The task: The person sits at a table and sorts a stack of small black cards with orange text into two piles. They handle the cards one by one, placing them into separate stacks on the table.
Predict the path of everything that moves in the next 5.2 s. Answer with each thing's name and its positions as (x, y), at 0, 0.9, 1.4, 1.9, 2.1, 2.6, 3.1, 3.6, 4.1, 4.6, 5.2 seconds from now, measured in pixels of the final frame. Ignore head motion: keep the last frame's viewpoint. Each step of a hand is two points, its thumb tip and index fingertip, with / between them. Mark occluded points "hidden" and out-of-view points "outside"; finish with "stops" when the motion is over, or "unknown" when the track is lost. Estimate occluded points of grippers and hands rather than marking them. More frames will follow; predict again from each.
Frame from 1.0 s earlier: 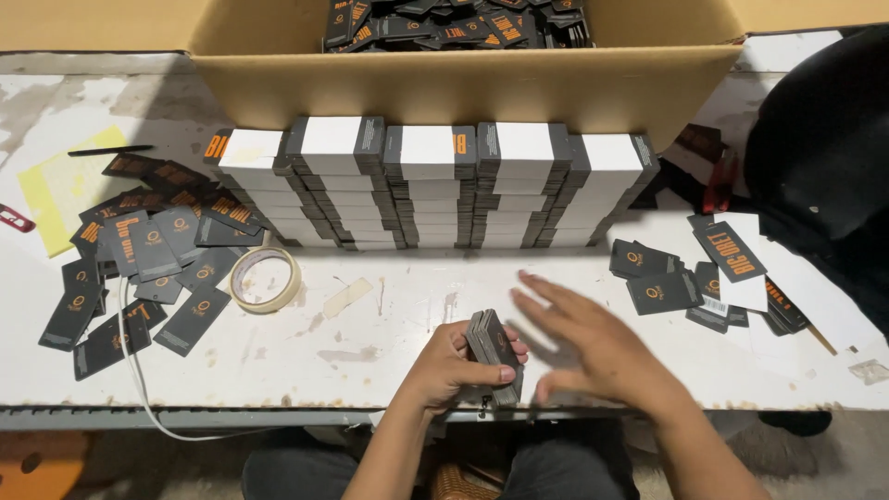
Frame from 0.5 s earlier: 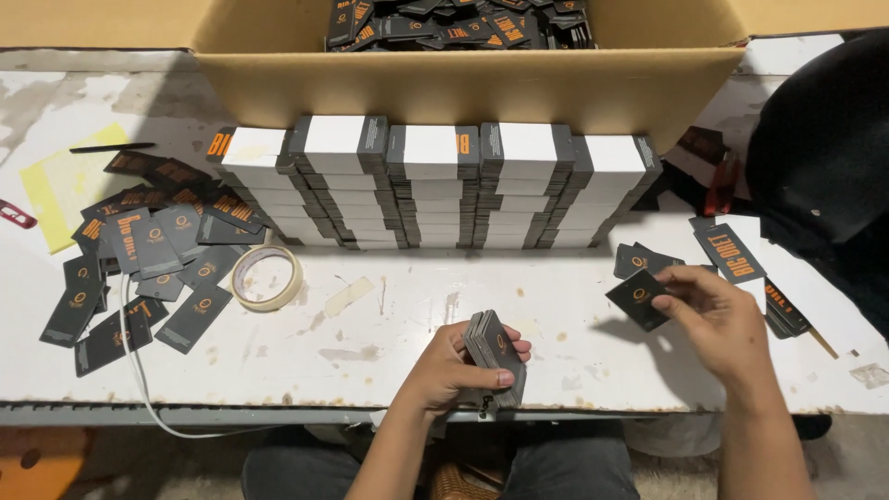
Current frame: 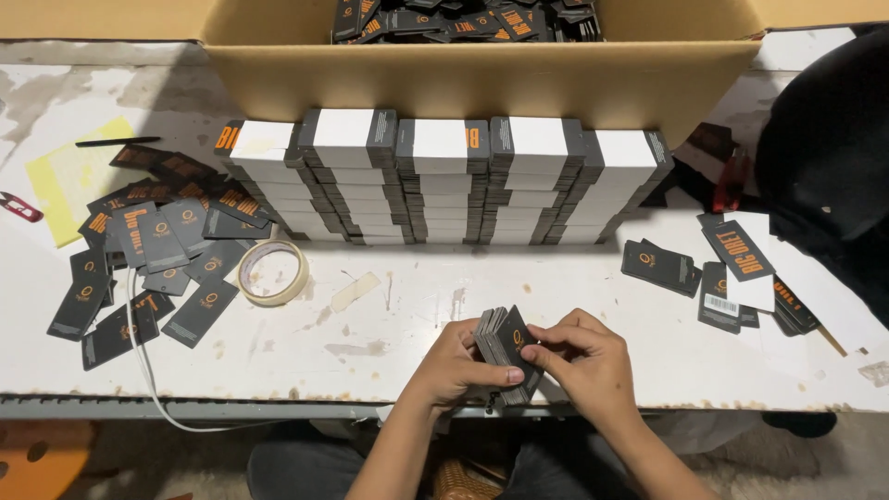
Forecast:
black card with orange logo: (656, 264) (656, 264) (655, 263) (624, 285) (526, 339) (504, 339) hidden hidden hidden hidden hidden
black card with orange text and logo: hidden hidden hidden (645, 281) (645, 281) (645, 281) (642, 280) (537, 347) (540, 329) (539, 342) (518, 358)
left hand: (521, 376)/(523, 344) (524, 375)/(523, 346) (520, 366)/(522, 333) (520, 367)/(521, 332) (521, 368)/(518, 337) (518, 362)/(519, 328) (519, 369)/(522, 336) (522, 377)/(518, 351) (502, 368)/(503, 331) (512, 377)/(523, 335) (515, 376)/(523, 349)
right hand: (524, 352)/(528, 329) (501, 395)/(491, 322) (669, 285)/(664, 259) (624, 329)/(635, 292) (532, 379)/(530, 338) (524, 381)/(511, 345) (649, 298)/(674, 266) (548, 377)/(550, 362) (561, 351)/(554, 330) (543, 354)/(547, 328) (519, 330)/(502, 296)

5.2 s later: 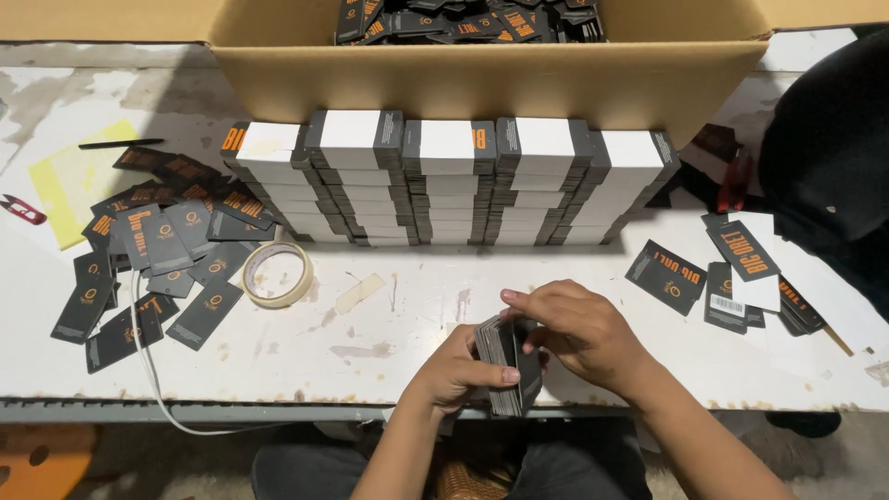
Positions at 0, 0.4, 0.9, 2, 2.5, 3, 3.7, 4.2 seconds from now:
stack of black cards: (504, 365) (501, 362) (508, 365) (512, 364) (506, 359) (510, 365) (504, 345) (493, 350)
black card with orange logo: (664, 282) (664, 282) (664, 282) (573, 374) (536, 352) hidden hidden hidden
left hand: (519, 378)/(527, 351) (519, 374)/(516, 356) (526, 378)/(521, 355) (530, 381)/(536, 355) (520, 368)/(518, 340) (528, 371)/(527, 343) (498, 358)/(469, 320) (491, 359)/(486, 339)
right hand: (524, 331)/(507, 297) (514, 330)/(504, 313) (500, 402)/(494, 316) (577, 350)/(537, 342) (532, 421)/(520, 341) (528, 422)/(500, 315) (538, 360)/(521, 327) (526, 353)/(502, 335)

